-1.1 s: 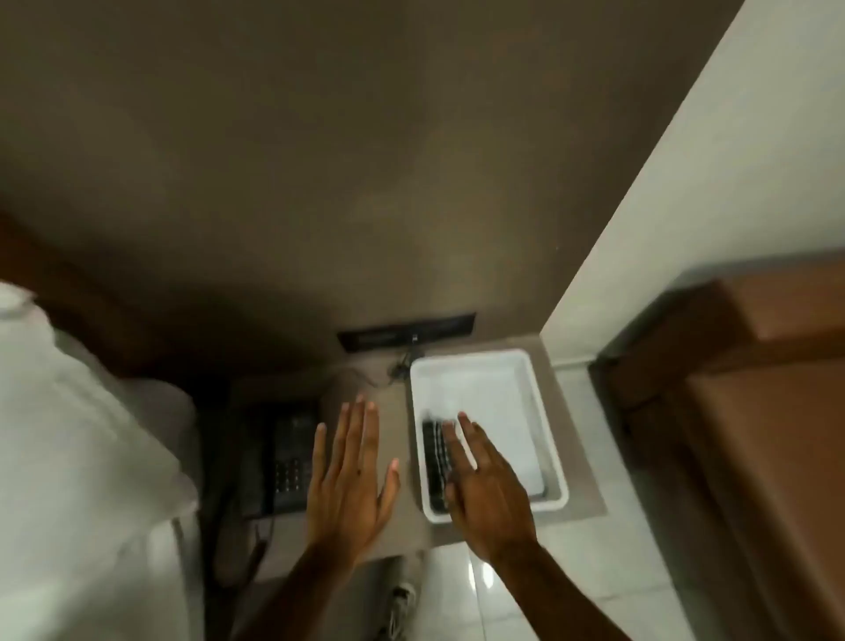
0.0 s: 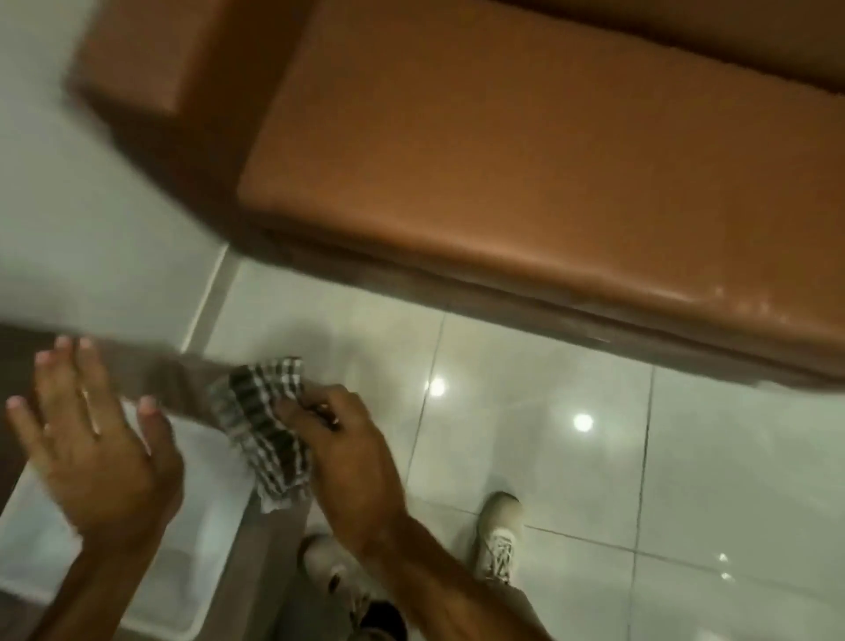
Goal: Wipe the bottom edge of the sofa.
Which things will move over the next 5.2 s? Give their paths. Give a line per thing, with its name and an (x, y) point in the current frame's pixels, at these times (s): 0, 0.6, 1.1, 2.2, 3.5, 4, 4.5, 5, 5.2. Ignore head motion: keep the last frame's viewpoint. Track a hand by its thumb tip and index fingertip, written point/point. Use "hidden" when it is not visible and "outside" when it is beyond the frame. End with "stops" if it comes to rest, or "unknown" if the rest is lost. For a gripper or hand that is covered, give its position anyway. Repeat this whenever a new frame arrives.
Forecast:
black and white checkered rag: (264, 430) (769, 426) (667, 367) (593, 330) (734, 364) (757, 368) (676, 350) (561, 328) (593, 326)
left hand: (157, 395)/(86, 344) (781, 354)/(780, 335) (658, 367)/(670, 366) (701, 304)/(738, 287) (815, 346)/outside (804, 345)/outside (802, 346)/outside (768, 335)/(816, 326) (678, 302)/(709, 286)
right hand: (275, 410)/(287, 398) (776, 447)/(800, 425) (676, 382)/(681, 380) (585, 326)/(600, 339) (728, 359)/(733, 370) (746, 362)/(752, 372) (674, 349)/(675, 356) (564, 328)/(562, 337) (582, 320)/(598, 333)

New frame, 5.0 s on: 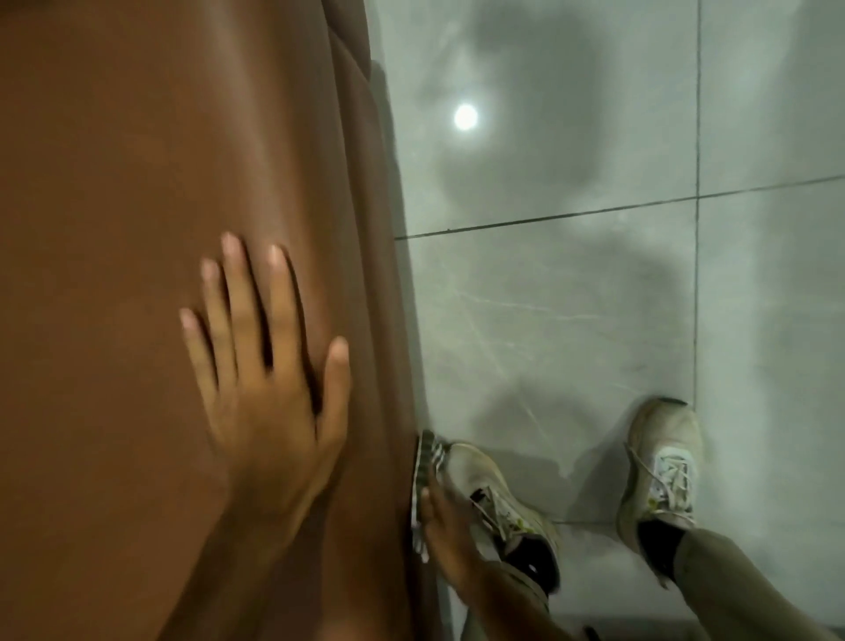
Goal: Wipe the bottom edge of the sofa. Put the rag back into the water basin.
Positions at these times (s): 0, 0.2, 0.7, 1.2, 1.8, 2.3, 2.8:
black and white checkered rag: (425, 486) (414, 497) (419, 551) (443, 638) outside outside outside
left hand: (324, 340)/(264, 264) (337, 519)/(279, 458) (331, 521)/(277, 463) (307, 545)/(249, 493) outside outside outside
right hand: (424, 488)/(432, 456) (411, 518)/(419, 472) (415, 568)/(420, 524) (437, 601)/(415, 595) outside outside outside

